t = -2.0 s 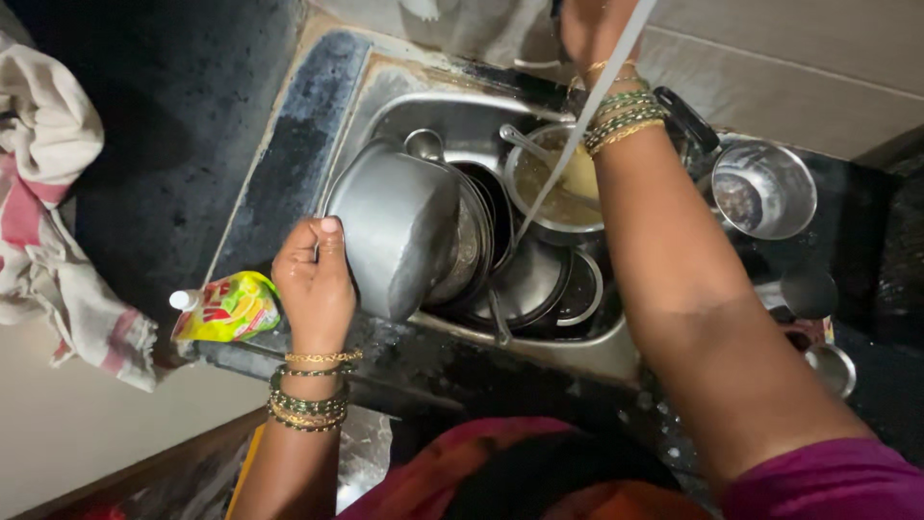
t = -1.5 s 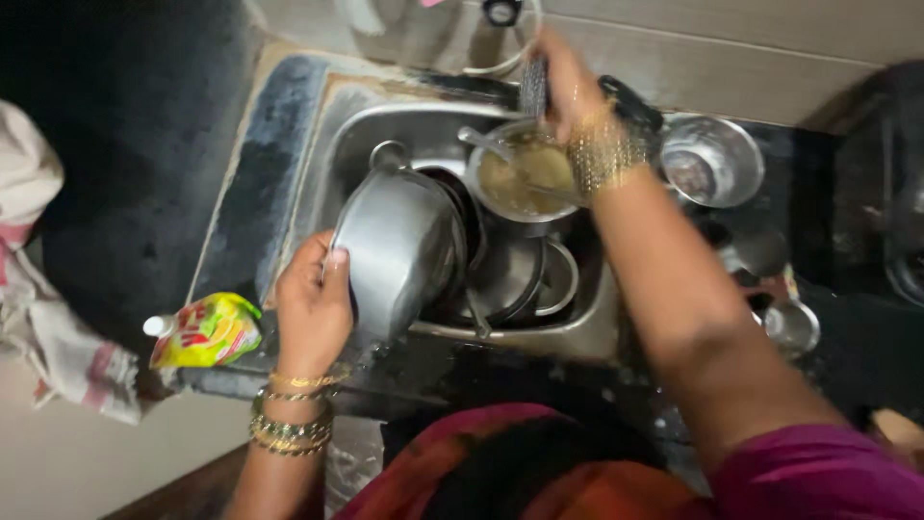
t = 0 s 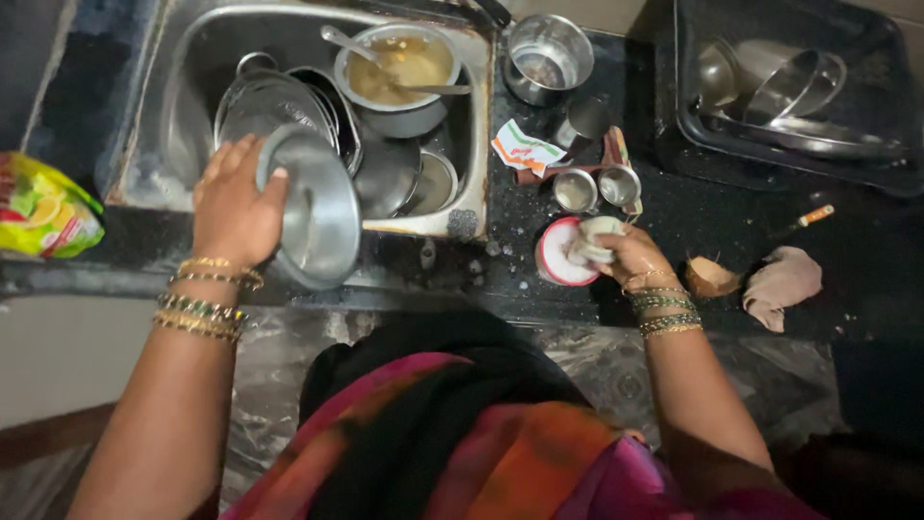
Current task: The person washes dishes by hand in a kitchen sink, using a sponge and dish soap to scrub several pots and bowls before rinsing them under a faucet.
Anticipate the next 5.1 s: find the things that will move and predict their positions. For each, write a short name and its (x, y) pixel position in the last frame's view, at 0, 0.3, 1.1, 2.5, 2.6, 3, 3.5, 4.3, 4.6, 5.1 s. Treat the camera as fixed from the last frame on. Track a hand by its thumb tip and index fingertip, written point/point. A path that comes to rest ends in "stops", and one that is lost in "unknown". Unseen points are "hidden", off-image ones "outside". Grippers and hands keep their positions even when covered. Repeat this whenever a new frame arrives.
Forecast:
aluminium pot: (309, 207) (313, 207) (301, 222) (325, 208) (320, 222) (319, 210) (313, 210) (318, 202) (320, 205) (332, 236)
pale soapy sponge cloth: (595, 238) (590, 246) (322, 179) (319, 271) (330, 167) (316, 278) hidden hidden hidden (400, 139)
left hand: (282, 175)/(265, 141) (296, 167)/(271, 133) (290, 186)/(281, 153) (305, 175)/(298, 137) (303, 180)/(298, 142) (302, 185)/(298, 147) (282, 181)/(279, 145) (291, 173)/(285, 137) (298, 175)/(290, 142) (318, 226)/(296, 216)
right hand: (596, 234)/(584, 227) (603, 218)/(593, 237) (331, 212)/(299, 184) (319, 229)/(314, 232) (346, 197)/(326, 179) (319, 291)/(300, 279) (305, 237)/(298, 219) (289, 238)/(291, 236) (295, 238)/(293, 227) (406, 116)/(381, 111)

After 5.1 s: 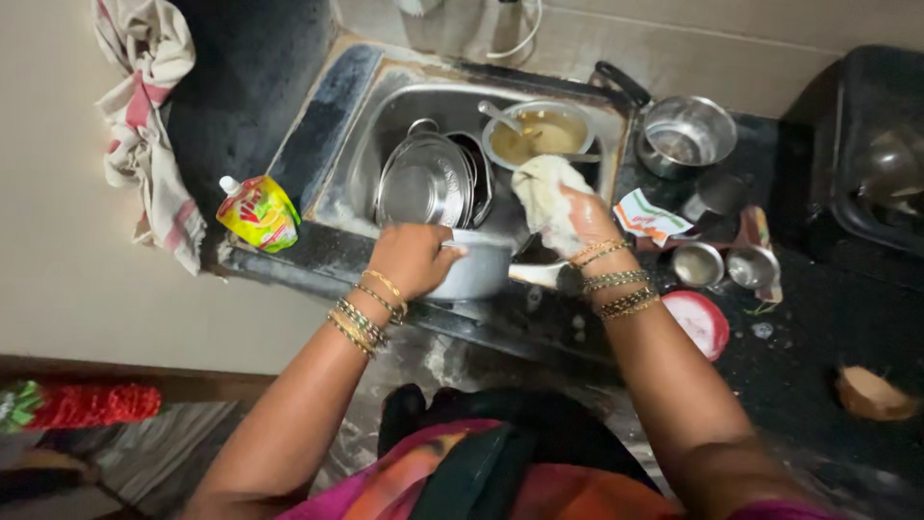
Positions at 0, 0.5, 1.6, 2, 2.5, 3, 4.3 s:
aluminium pot: (471, 264) (514, 208) (536, 193) (525, 170) (541, 191) (561, 201) (600, 214)
steel saucepan with black handle: (686, 137) (686, 137) (686, 137) (686, 137) (686, 137) (686, 137) (737, 147)
pale soapy sponge cloth: (546, 195) (532, 169) (570, 132) (561, 161) (605, 165) (638, 194) (774, 152)
left hand: (463, 254)/(447, 242) (483, 185)/(493, 219) (506, 130)/(519, 160) (466, 112)/(500, 116) (486, 110)/(518, 124) (499, 123)/(531, 135) (596, 219)/(602, 209)
right hand: (555, 177)/(534, 170) (502, 260)/(514, 193) (545, 148)/(561, 103) (516, 171)/(542, 125) (548, 157)/(575, 116) (615, 140)/(618, 119) (760, 136)/(757, 129)

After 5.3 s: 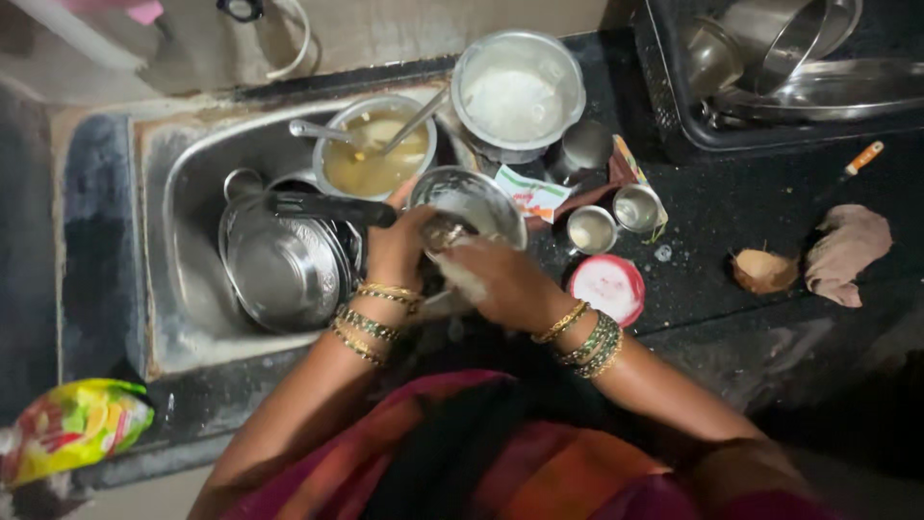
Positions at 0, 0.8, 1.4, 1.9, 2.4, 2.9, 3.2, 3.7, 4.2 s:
steel saucepan with black handle: (465, 220) (371, 312) (367, 327) (384, 332) (378, 327) (374, 323) (383, 316) stops
pale soapy sponge cloth: (459, 274) (592, 276) stops
steel wool scrubber: hidden (441, 305) (406, 269) (402, 291) (390, 363) (387, 285) hidden hidden hidden
left hand: (433, 208)/(431, 179) (354, 288)/(349, 265) (364, 288)/(362, 275) (373, 296)/(375, 283) (373, 298)/(373, 284) (369, 291)/(369, 277) stops
right hand: (456, 283)/(448, 267) (444, 306)/(437, 287) (412, 316)/(383, 299) (412, 341)/(382, 310) (400, 373)/(385, 354) (375, 332)/(367, 315) (362, 344)/(341, 325) (353, 339)/(334, 322) (360, 331)/(355, 311)

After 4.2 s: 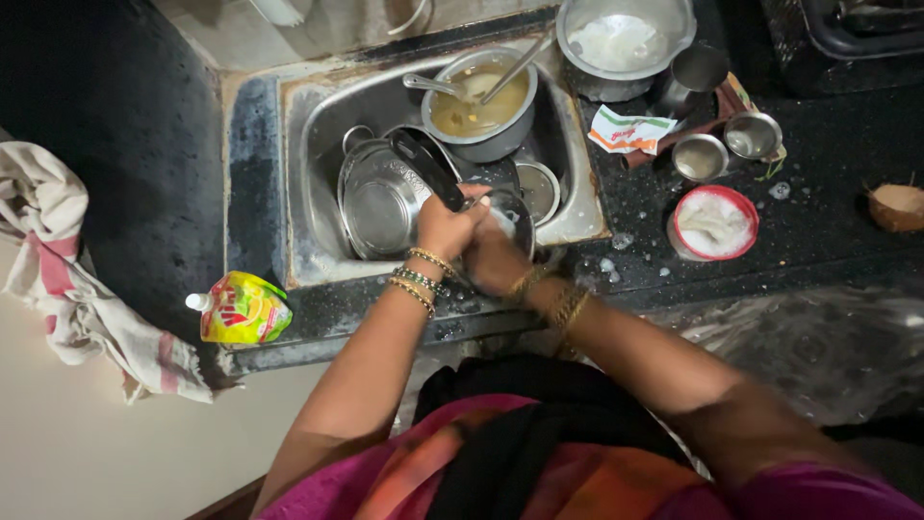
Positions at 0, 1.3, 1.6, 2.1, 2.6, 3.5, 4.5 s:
steel saucepan with black handle: (497, 235) (497, 237) (500, 237) (510, 231) (501, 195) (431, 77) (473, 82)
steel wool scrubber: hidden (482, 216) (487, 226) (564, 246) (604, 234) stops
left hand: (486, 206)/(486, 192) (485, 203)/(483, 191) (485, 204)/(483, 192) (505, 196)/(499, 184) (495, 174)/(502, 146) (368, 59)/(387, 52) (401, 40)/(432, 40)
right hand: (470, 253)/(467, 235) (477, 250)/(472, 223) (478, 251)/(474, 244) (571, 254)/(562, 245) (570, 199)/(565, 169) outside (428, 62)/(433, 70)

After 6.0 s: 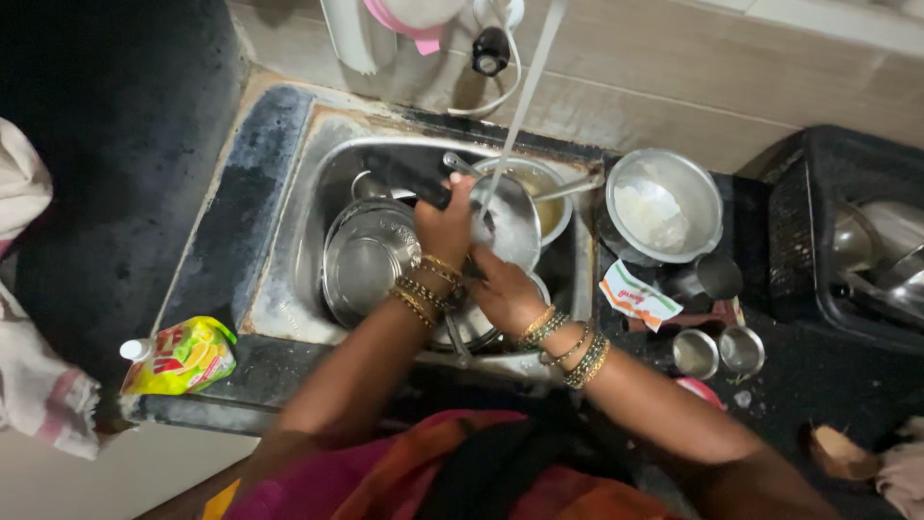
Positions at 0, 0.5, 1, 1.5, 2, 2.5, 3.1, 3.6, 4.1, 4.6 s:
steel saucepan with black handle: (502, 225) (481, 254) (474, 188) (490, 222) (505, 219) (483, 199) (524, 198) (475, 169) (474, 211) (470, 229)
left hand: (461, 176)/(472, 183) (425, 255)/(474, 246) (423, 236)/(507, 234) (472, 276)/(485, 305) (483, 274)/(495, 299) (481, 264)/(464, 261) (510, 158)/(496, 147) (486, 223)/(515, 244) (445, 259)/(476, 276) (459, 300)/(452, 314)
right hand: (471, 285)/(469, 256) (482, 258)/(476, 242) (492, 249)/(487, 247) (498, 276)/(508, 263) (488, 240)/(491, 190) (511, 191)/(499, 187) (563, 177)/(526, 188) (484, 178)/(482, 197) (489, 30)/(511, 73) (513, 73)/(494, 95)

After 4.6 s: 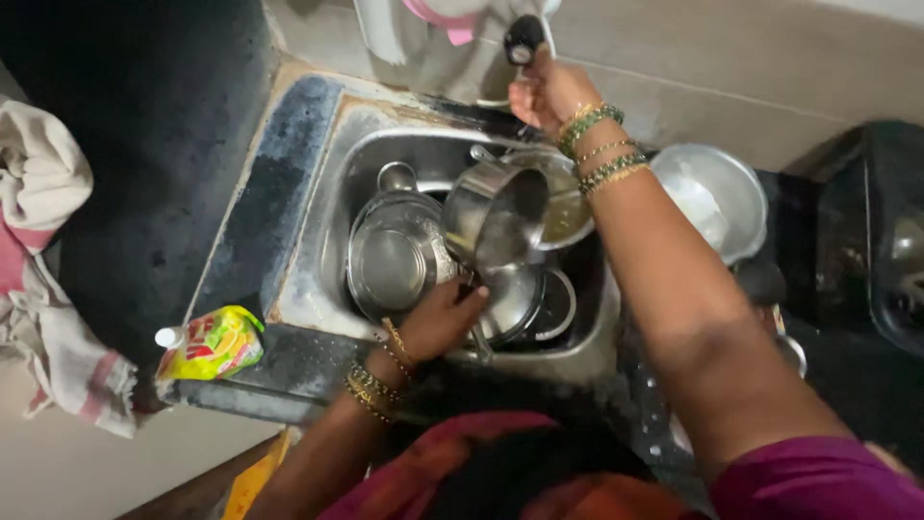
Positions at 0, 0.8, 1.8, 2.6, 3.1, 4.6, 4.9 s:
steel saucepan with black handle: (494, 215) (474, 360) (534, 443) (528, 403) (525, 397) (531, 386) (539, 373)
pale soapy sponge cloth: hidden (728, 427) (765, 398) (526, 335) (527, 338) (513, 368) (523, 407)
left hand: (483, 288)/(476, 302) (453, 434)/(452, 449) (471, 464)/(477, 456) (514, 362)/(523, 350) (516, 351)/(517, 343) (529, 343)/(522, 336) (527, 328)/(519, 329)
right hand: (540, 46)/(519, 71) (724, 447)/(742, 408) (769, 389)/(755, 383) (536, 393)/(519, 374) (528, 373)/(521, 365) (503, 392)/(507, 382) (521, 377)/(495, 375)

